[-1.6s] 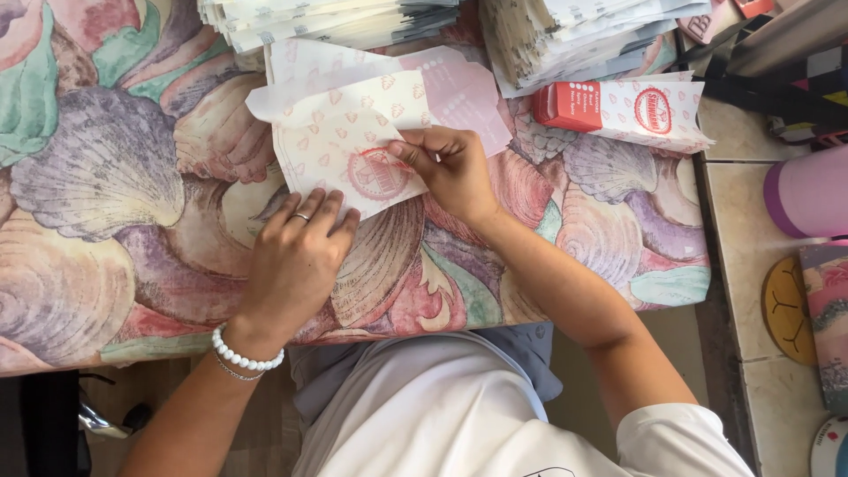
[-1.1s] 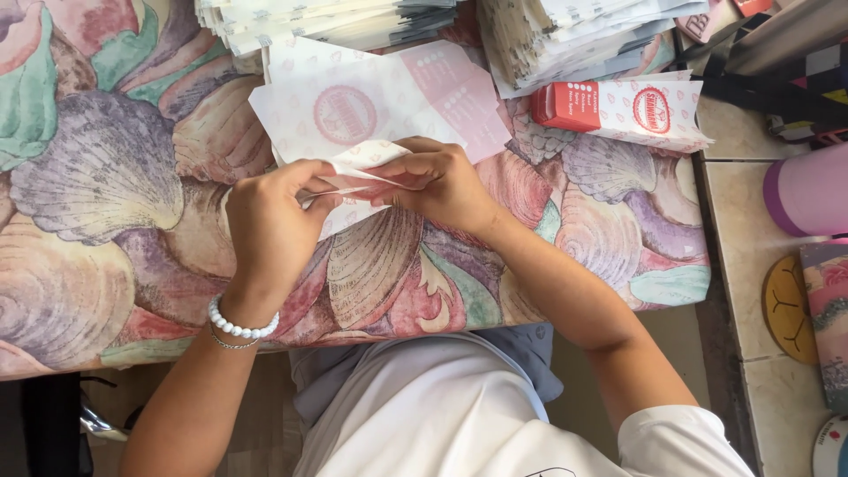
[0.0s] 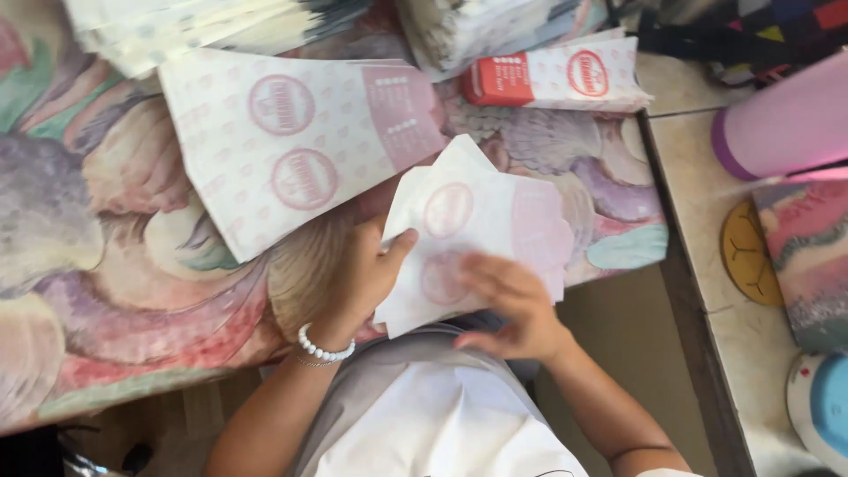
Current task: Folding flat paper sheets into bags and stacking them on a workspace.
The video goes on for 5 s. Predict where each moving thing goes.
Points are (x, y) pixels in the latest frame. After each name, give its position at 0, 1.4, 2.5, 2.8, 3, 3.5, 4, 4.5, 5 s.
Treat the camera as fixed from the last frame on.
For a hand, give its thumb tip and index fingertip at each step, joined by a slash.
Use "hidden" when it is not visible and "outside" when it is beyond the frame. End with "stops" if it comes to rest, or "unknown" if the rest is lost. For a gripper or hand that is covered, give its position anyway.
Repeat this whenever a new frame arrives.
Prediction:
small bunch of pink and white printed paper sheets: (470, 236) (520, 214) (535, 212) (536, 199) (537, 194) (530, 201) (530, 197) (531, 190) (539, 186)
left hand: (419, 229)/(410, 229) (445, 214)/(437, 205) (467, 209)/(465, 205) (469, 206)/(457, 190) (461, 208)/(458, 196) (463, 201)/(456, 197) (460, 196)/(453, 192) (459, 199)/(448, 190) (457, 191)/(456, 195)
right hand: (460, 330)/(471, 273) (589, 224)/(639, 188) (589, 222)/(618, 199) (582, 220)/(616, 191) (590, 216)/(638, 183) (584, 218)/(611, 194) (582, 217)/(604, 199) (583, 217)/(605, 196) (609, 211)/(640, 185)

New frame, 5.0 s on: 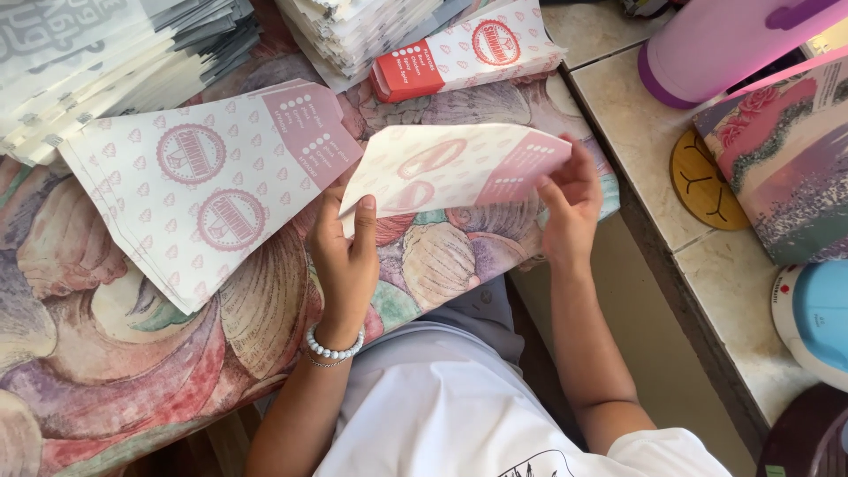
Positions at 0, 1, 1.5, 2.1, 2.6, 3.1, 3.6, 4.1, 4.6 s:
small bunch of pink and white printed paper sheets: (453, 168) (475, 252) (459, 244) stops
left hand: (365, 195)/(369, 198) (367, 232)/(337, 192) (388, 184)/(389, 192) (378, 179)/(384, 192) (378, 185)/(387, 196) (378, 188)/(387, 200) (365, 195)/(381, 189) (372, 186)/(381, 188) (374, 188)/(374, 199)
right hand: (536, 175)/(560, 142) (469, 172)/(468, 174) (446, 180)/(445, 180) (451, 183)/(447, 184) (451, 193)/(443, 195) (452, 190)/(424, 193) (454, 187)/(410, 191) (456, 186)/(406, 186) (450, 189)/(401, 189)

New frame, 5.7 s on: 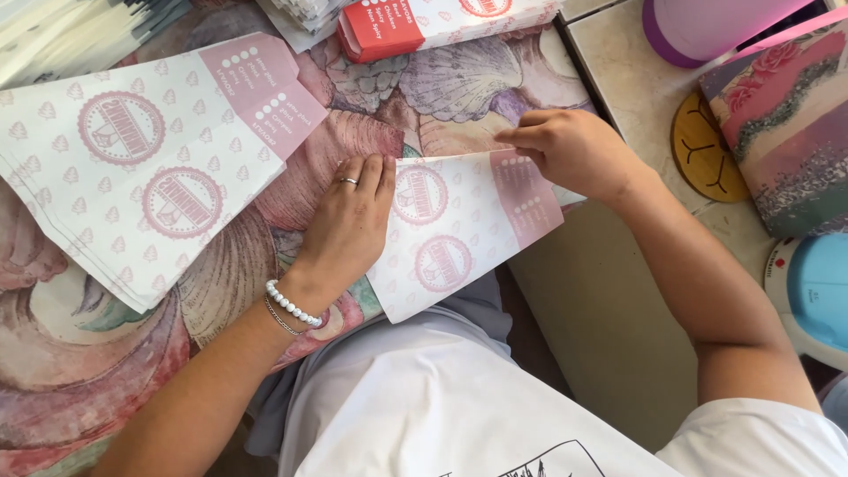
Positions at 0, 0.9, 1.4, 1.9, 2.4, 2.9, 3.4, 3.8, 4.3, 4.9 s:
left hand: (377, 196)/(392, 161) (388, 199)/(421, 165) (399, 196)/(429, 164) (440, 193)/(445, 172) (448, 201)/(479, 163) (456, 198)/(490, 162) (429, 193)/(444, 160) (407, 207)/(400, 159) (406, 203)/(415, 158) (414, 207)/(431, 162)
right hand: (517, 148)/(498, 141) (525, 164)/(486, 165) (522, 165)/(466, 163) (531, 168)/(515, 165) (534, 177)/(516, 164) (539, 187)/(513, 161) (538, 188)/(512, 158) (538, 189)/(509, 158) (525, 188)/(510, 156) (521, 193)/(493, 158)

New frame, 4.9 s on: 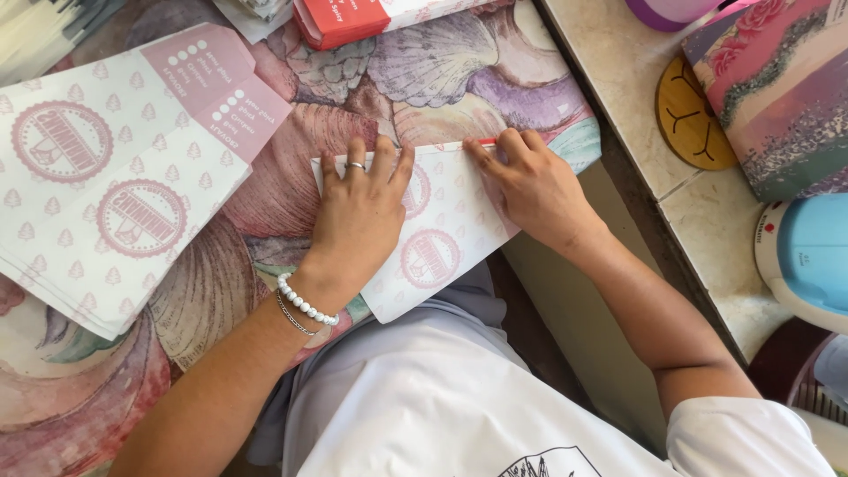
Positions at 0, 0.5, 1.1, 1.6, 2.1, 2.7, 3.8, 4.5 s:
small bunch of pink and white printed paper sheets: (432, 217) (433, 215) (434, 213) (433, 212) (437, 215) (454, 106) (434, 164) (435, 161)
left hand: (393, 199)/(406, 149) (396, 188)/(427, 149) (401, 181)/(433, 151) (429, 165)/(432, 151) (463, 175)/(452, 145) (400, 125)/(402, 116) (328, 172)/(327, 166) (322, 182)/(327, 169)
right hand: (503, 175)/(471, 140) (507, 175)/(457, 138) (503, 170)/(456, 134) (511, 174)/(486, 140) (572, 142)/(602, 77) (522, 164)/(554, 61) (414, 117)/(403, 95) (388, 270)/(355, 251)

